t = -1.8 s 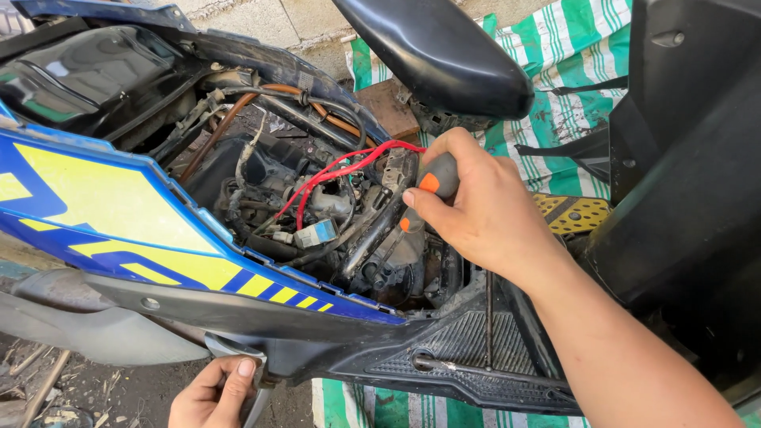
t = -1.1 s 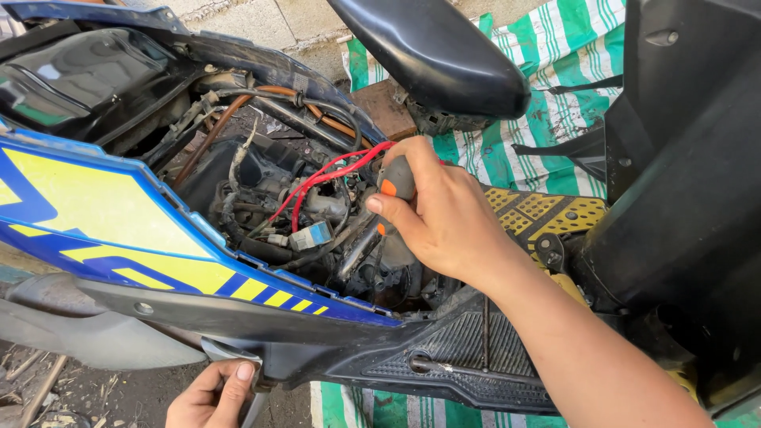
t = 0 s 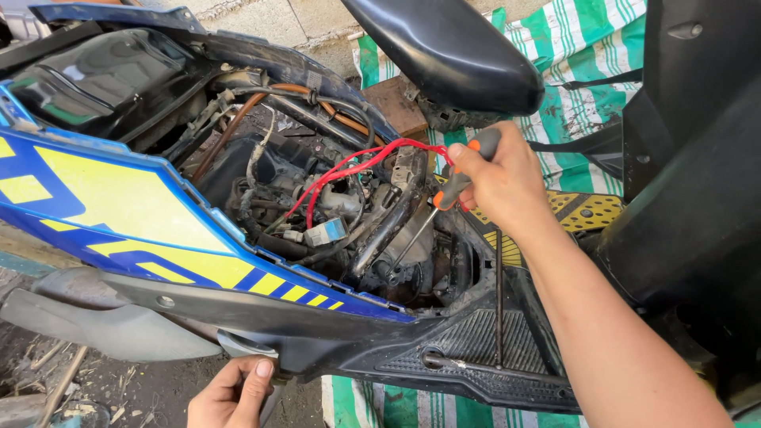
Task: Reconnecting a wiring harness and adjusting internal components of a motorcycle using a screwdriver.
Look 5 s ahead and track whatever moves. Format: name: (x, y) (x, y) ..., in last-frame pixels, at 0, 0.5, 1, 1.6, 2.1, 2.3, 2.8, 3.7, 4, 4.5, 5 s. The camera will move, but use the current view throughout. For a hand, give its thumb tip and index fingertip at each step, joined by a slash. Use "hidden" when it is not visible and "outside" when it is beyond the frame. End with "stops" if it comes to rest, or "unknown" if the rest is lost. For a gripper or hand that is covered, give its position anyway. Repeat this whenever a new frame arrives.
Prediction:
screwdriver with grey and orange handle: (442, 200) (477, 215) (418, 214) (412, 208) (428, 206) (430, 209) (437, 206) (458, 210) (462, 221) (411, 218) (423, 213)
left hand: (265, 363)/(270, 377) (253, 353)/(272, 360) (257, 353)/(273, 359) (259, 349)/(267, 357) (397, 245)/(398, 211) (384, 244)/(391, 199) (376, 250)/(395, 198) (377, 256)/(393, 201) (319, 315)/(287, 287) (251, 366)/(252, 370) (256, 369)/(256, 380)
right hand: (454, 147)/(477, 151) (501, 169)/(512, 183) (415, 171)/(438, 157) (400, 162)/(428, 157) (435, 155)/(446, 153) (429, 152)/(447, 150) (437, 150)/(450, 150) (470, 156)/(491, 162) (470, 173)/(494, 188) (394, 171)/(414, 173) (408, 177)/(444, 175)

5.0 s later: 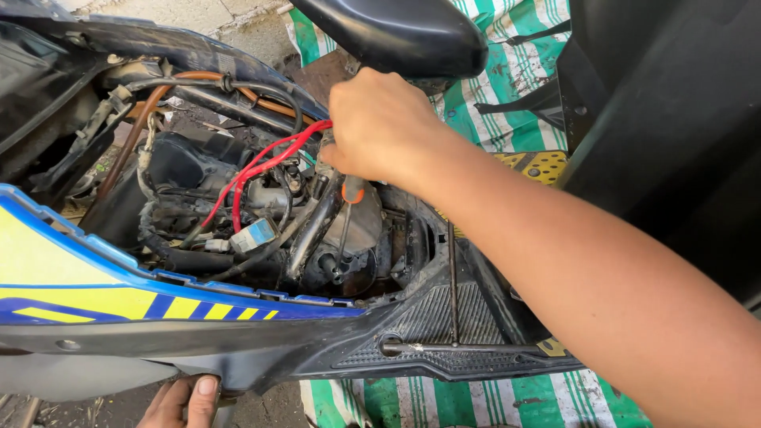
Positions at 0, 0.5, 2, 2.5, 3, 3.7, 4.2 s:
screwdriver with grey and orange handle: (352, 194) (357, 187) (429, 214) (360, 190) (370, 205) (385, 209) (405, 232)
left hand: (209, 380)/(213, 391) (203, 374)/(212, 386) (208, 374)/(214, 381) (212, 376)/(212, 382) (215, 373)/(213, 380) stops
right hand: (330, 157)/(367, 149) (336, 159)/(379, 156) (448, 168)/(457, 191) (348, 132)/(381, 151) (366, 141)/(394, 166) (394, 144)/(409, 174) (429, 186)/(436, 211)

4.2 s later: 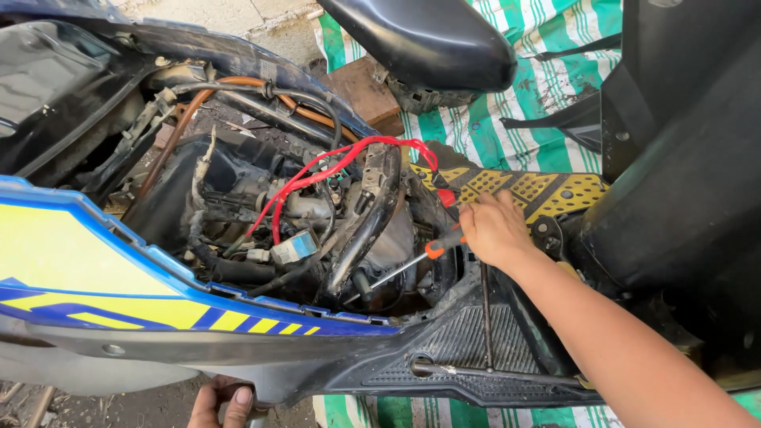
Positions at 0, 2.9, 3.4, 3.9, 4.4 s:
screwdriver with grey and orange handle: (436, 248) (425, 237) (497, 214) (506, 187) (556, 226)
right hand: (465, 205)/(469, 229) (453, 235)/(442, 217) (527, 199)/(517, 187) (548, 186)/(556, 191) (610, 245)/(637, 242)

